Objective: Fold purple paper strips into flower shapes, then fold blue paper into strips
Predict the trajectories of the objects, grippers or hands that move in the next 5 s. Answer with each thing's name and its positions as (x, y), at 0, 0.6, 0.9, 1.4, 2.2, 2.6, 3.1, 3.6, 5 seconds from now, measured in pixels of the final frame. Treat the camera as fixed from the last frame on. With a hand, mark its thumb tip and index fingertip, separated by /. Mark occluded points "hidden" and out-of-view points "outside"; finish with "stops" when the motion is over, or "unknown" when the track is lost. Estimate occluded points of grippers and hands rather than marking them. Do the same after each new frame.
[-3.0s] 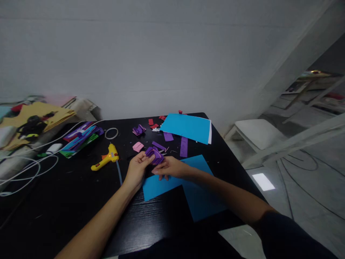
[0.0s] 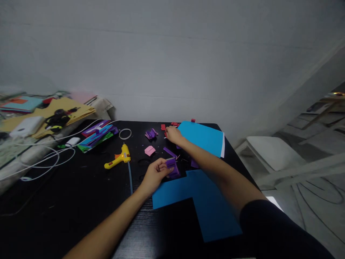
folded purple paper piece: (172, 168) (162, 157) (163, 159) (167, 164) (159, 158) (163, 164) (163, 162) (162, 161) (167, 165)
small red paper piece: (167, 134) (167, 154) (169, 155) hidden hidden hidden hidden hidden hidden
small red paper square: (163, 127) (163, 127) (163, 127) (162, 128) (170, 156) (172, 161) (171, 157) (170, 158) (171, 162)
left hand: (176, 170)/(170, 168) (164, 157)/(161, 155) (166, 160)/(160, 155) (170, 165)/(165, 161) (161, 158)/(161, 153) (166, 164)/(165, 160) (166, 164)/(161, 161) (165, 162)/(163, 157) (170, 166)/(164, 164)
right hand: (168, 132)/(166, 132) (164, 150)/(163, 149) (164, 151)/(160, 150) (163, 132)/(161, 127) (168, 159)/(169, 157) (173, 160)/(168, 162) (167, 163)/(166, 156) (167, 166)/(164, 158) (169, 157)/(166, 154)

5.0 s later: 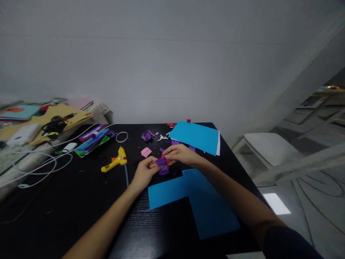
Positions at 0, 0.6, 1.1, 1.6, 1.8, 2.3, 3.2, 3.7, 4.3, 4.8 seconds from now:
folded purple paper piece: (162, 166) (165, 167) (165, 167) (161, 162) (157, 159) (161, 166) (163, 167) (166, 171) (164, 168) (163, 166)
small red paper square: (167, 163) (170, 161) (170, 162) (164, 158) (160, 154) hidden hidden hidden hidden hidden
small red paper piece: (171, 125) (170, 126) (164, 134) (165, 139) (169, 153) (169, 165) (168, 164) stops
left hand: (165, 167)/(160, 165) (167, 168)/(167, 163) (168, 169)/(168, 163) (163, 162)/(161, 157) (160, 158)/(159, 153) (165, 165)/(165, 162) (166, 167)/(165, 162) (166, 170)/(168, 165) (166, 168)/(166, 163) (166, 167)/(161, 162)
right hand: (165, 158)/(162, 155) (172, 129)/(167, 126) (166, 132)/(163, 133) (165, 137)/(164, 137) (169, 152)/(169, 152) (169, 167)/(166, 164) (168, 162)/(166, 158) (169, 168)/(168, 159) (169, 160)/(167, 156) (169, 162)/(168, 156)

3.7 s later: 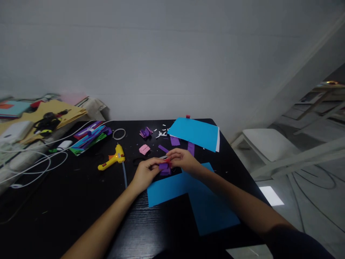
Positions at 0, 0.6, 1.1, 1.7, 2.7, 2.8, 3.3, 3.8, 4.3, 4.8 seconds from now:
folded purple paper piece: (164, 168) (163, 165) (162, 163) (163, 165) (163, 164) (162, 163) (163, 162) (162, 162) stops
small red paper piece: (168, 161) (167, 160) (167, 159) (168, 160) (174, 156) (176, 156) (176, 156) (169, 157) (165, 153) (168, 159)
left hand: (165, 167)/(166, 162) (165, 165)/(165, 160) (165, 165)/(159, 159) (165, 166)/(160, 161) (165, 164)/(163, 160) (164, 163)/(161, 160) (163, 162)/(160, 161) (163, 162)/(161, 159) stops
right hand: (168, 165)/(167, 156) (168, 157)/(166, 153) (168, 159)/(167, 153) (167, 160)/(167, 153) (170, 159)/(170, 155) (176, 160)/(173, 154) (176, 163)/(175, 157) (173, 159)/(169, 162) (172, 158)/(166, 160) (168, 157)/(167, 157)

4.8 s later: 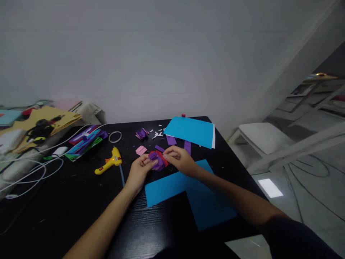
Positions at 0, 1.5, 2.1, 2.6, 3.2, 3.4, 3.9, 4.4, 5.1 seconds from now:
folded purple paper piece: (156, 161) (162, 169) (163, 169) (164, 167) (162, 168) (162, 167) (164, 163) stops
small red paper piece: (163, 158) (160, 164) (160, 163) hidden hidden hidden hidden hidden (168, 166)
left hand: (159, 161)/(157, 157) (160, 164)/(160, 162) (159, 165)/(161, 161) (160, 164)/(159, 161) (158, 164)/(157, 162) (158, 163)/(157, 163) (156, 168)/(165, 165) (164, 171)/(166, 165) (165, 170)/(166, 165)
right hand: (164, 157)/(164, 157) (160, 166)/(166, 167) (160, 165)/(165, 165) (160, 161)/(162, 161) (160, 161)/(162, 162) (160, 164)/(163, 163) (161, 158)/(164, 160) stops

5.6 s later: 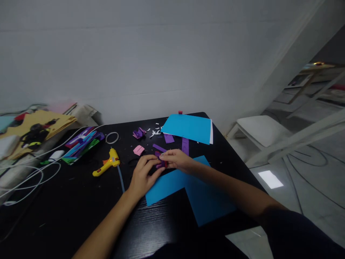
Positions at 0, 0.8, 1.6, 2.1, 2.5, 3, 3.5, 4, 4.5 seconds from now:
small red paper piece: (165, 164) hidden hidden hidden (157, 164) (158, 162) (157, 162) hidden hidden
left hand: (162, 168)/(161, 162) (162, 167)/(159, 155) (160, 165)/(159, 159) (159, 162)/(155, 156) (158, 163)/(155, 158) (160, 162)/(157, 158) (159, 162)/(157, 156) (157, 161)/(155, 156) (164, 168)/(155, 148)

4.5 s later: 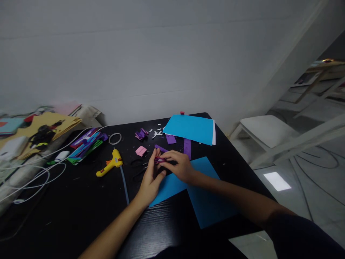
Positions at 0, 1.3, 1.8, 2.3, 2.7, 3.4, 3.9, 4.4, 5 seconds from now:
folded purple paper piece: (160, 162) (157, 162) (158, 162) (153, 157) (149, 138) (153, 138) stops
left hand: (166, 169)/(157, 149) (156, 159)/(156, 161) (157, 161)/(157, 162) (153, 155)/(153, 156) (149, 139)/(149, 139) (158, 130)/(149, 131) (156, 160)/(150, 170) (172, 183)/(171, 178) (170, 182)/(167, 178)
right hand: (161, 163)/(159, 159) (169, 180)/(165, 178) unknown

